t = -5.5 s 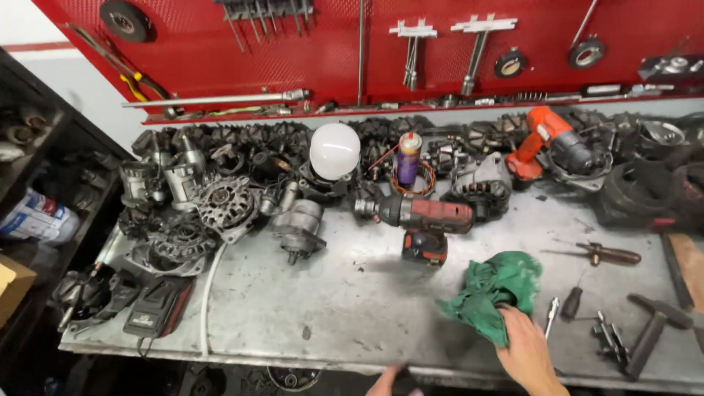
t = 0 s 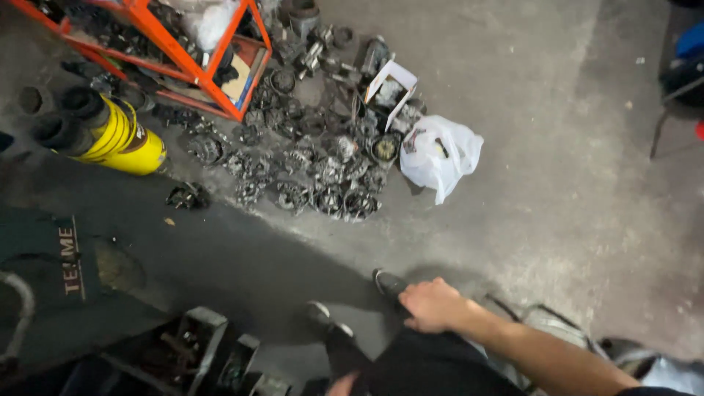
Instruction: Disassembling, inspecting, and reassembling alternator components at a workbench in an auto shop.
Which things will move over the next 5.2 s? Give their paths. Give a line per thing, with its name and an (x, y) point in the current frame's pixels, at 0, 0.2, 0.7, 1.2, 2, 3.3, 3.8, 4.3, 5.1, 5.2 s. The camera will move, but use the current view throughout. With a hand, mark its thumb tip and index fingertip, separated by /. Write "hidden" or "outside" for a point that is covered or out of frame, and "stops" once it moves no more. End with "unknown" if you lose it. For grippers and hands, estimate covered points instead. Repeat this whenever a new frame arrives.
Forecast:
small dark alternator part: hidden hidden (281, 367) (265, 365) (261, 363) (302, 267) hidden hidden hidden hidden
right hand: (408, 326)/(409, 305) (364, 343)/(365, 322) (332, 375)/(333, 363) (330, 385)/(339, 361) (336, 386)/(343, 357) (289, 253)/(297, 247) (293, 248)/(295, 245) (292, 236)/(292, 233) (300, 174)/(303, 155) (300, 175)/(303, 156)

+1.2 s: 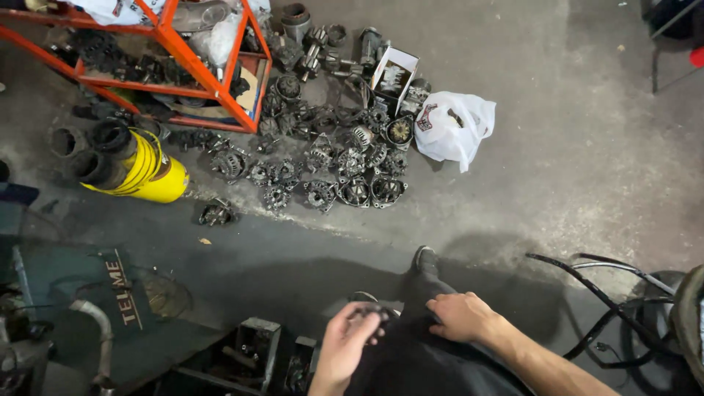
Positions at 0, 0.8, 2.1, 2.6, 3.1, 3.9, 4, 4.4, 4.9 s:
small dark alternator part: (374, 316) (366, 318) (351, 250) hidden hidden hidden hidden hidden hidden
left hand: (378, 322)/(383, 313) (366, 312)/(368, 311) (359, 254)/(357, 259) (331, 206)/(329, 201) (307, 195)/(298, 195) (318, 221)/(306, 221) (319, 222)/(307, 222) (334, 223)/(322, 220) (333, 217)/(323, 211)
right hand: (432, 330)/(432, 309) (438, 330)/(434, 305) (336, 239)/(341, 234) (338, 234)/(337, 233) (332, 225)/(331, 222) (323, 168)/(322, 149) (323, 169)/(322, 150) (319, 171)/(313, 152) (321, 165)/(313, 153)

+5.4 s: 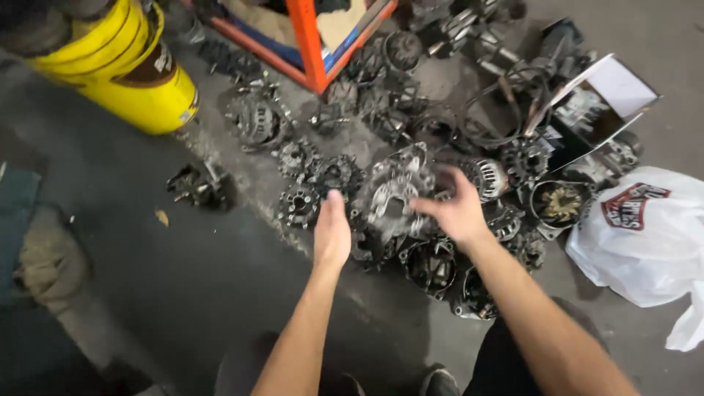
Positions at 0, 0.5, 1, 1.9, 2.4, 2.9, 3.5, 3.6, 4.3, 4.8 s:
round aluminium alternator housing with rectifier: (398, 200) (390, 218) (386, 220) (386, 219) (387, 224) (387, 224) (396, 239) (398, 240) (402, 246) (391, 246)
left hand: (342, 199)/(342, 203) (321, 196)/(358, 195) (339, 203)/(353, 202) (359, 217)/(356, 201) (360, 213)/(359, 198) (361, 211)/(358, 203) (373, 220)/(363, 198) (376, 222)/(365, 196) (359, 211)/(374, 200) (356, 210)/(368, 223)
right hand: (412, 203)/(432, 166) (423, 237)/(441, 190) (415, 237)/(431, 193) (414, 237)/(430, 192) (414, 235)/(424, 196) (413, 235)/(423, 194) (418, 226)/(428, 200) (419, 223)/(431, 206) (432, 212)/(423, 219) (417, 227)/(415, 211)

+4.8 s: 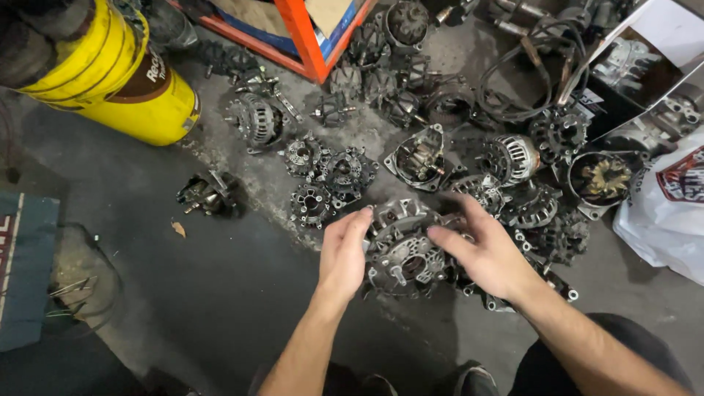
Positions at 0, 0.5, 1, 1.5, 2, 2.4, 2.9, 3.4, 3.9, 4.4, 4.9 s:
round aluminium alternator housing with rectifier: (408, 251) (407, 273) (403, 283) (399, 278) (410, 287) (406, 288) (406, 295) (408, 267) (397, 259) (391, 232) (399, 236)
left hand: (366, 212)/(381, 224) (393, 228)/(392, 248) (415, 247)/(395, 249) (402, 249)/(394, 247) (397, 232)/(406, 243) (393, 227)/(410, 243) (395, 238)/(406, 252) (386, 212)/(400, 229) (367, 206)/(381, 219) (327, 185)/(357, 199) (333, 177)/(378, 195)
right hand: (436, 226)/(433, 206) (417, 265)/(411, 213) (428, 286)/(410, 247) (424, 286)/(411, 241) (425, 282)/(413, 236) (433, 317)/(415, 260) (420, 316)/(414, 271) (428, 236)/(420, 215) (413, 235)/(414, 217) (443, 190)/(430, 190) (449, 188)/(437, 192)

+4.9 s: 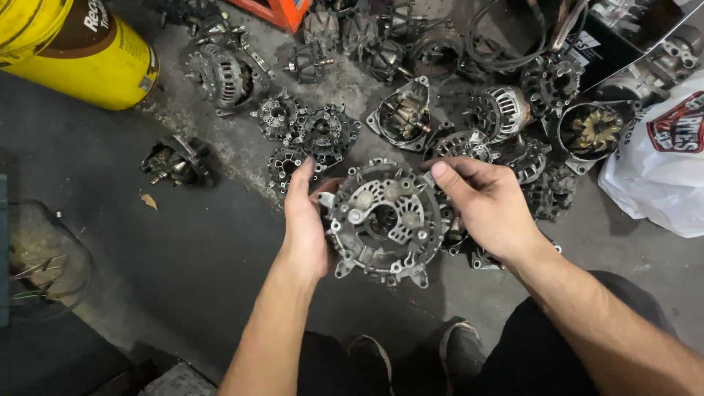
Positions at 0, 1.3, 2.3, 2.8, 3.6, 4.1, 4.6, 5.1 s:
round aluminium alternator housing with rectifier: (383, 222) (401, 171) (396, 227) (388, 229) (388, 229) (414, 227) (411, 225) outside
left hand: (307, 160)/(360, 176) (334, 168)/(378, 173) (309, 167)/(354, 156) (337, 161)/(366, 167) (333, 167)/(365, 170) (357, 186)/(384, 170) (367, 182)/(380, 168) outside/(338, 377)
right hand: (437, 169)/(424, 171) (446, 179)/(433, 170) (472, 165)/(421, 146) (434, 176)/(408, 185) (429, 182)/(408, 187) (447, 171)/(418, 181) (442, 168)/(414, 183) (507, 312)/(461, 308)

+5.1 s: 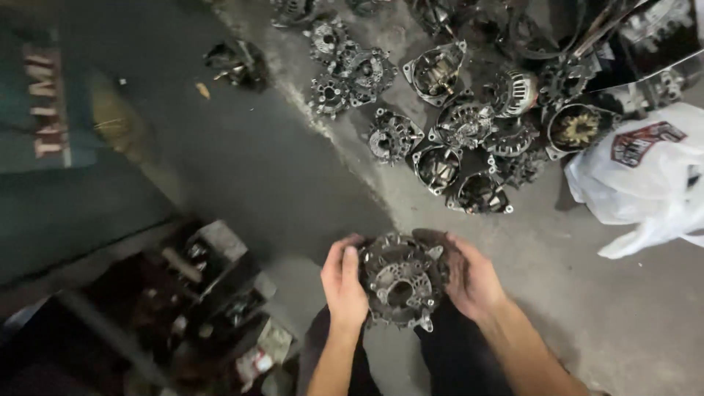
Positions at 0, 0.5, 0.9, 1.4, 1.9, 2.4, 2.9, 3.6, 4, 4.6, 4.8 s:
round aluminium alternator housing with rectifier: (400, 282) outside outside outside outside outside outside outside outside outside outside
left hand: (351, 246)/(360, 238) outside outside outside outside outside outside outside outside outside outside
right hand: (452, 233)/(430, 227) outside outside outside outside outside outside outside outside outside outside

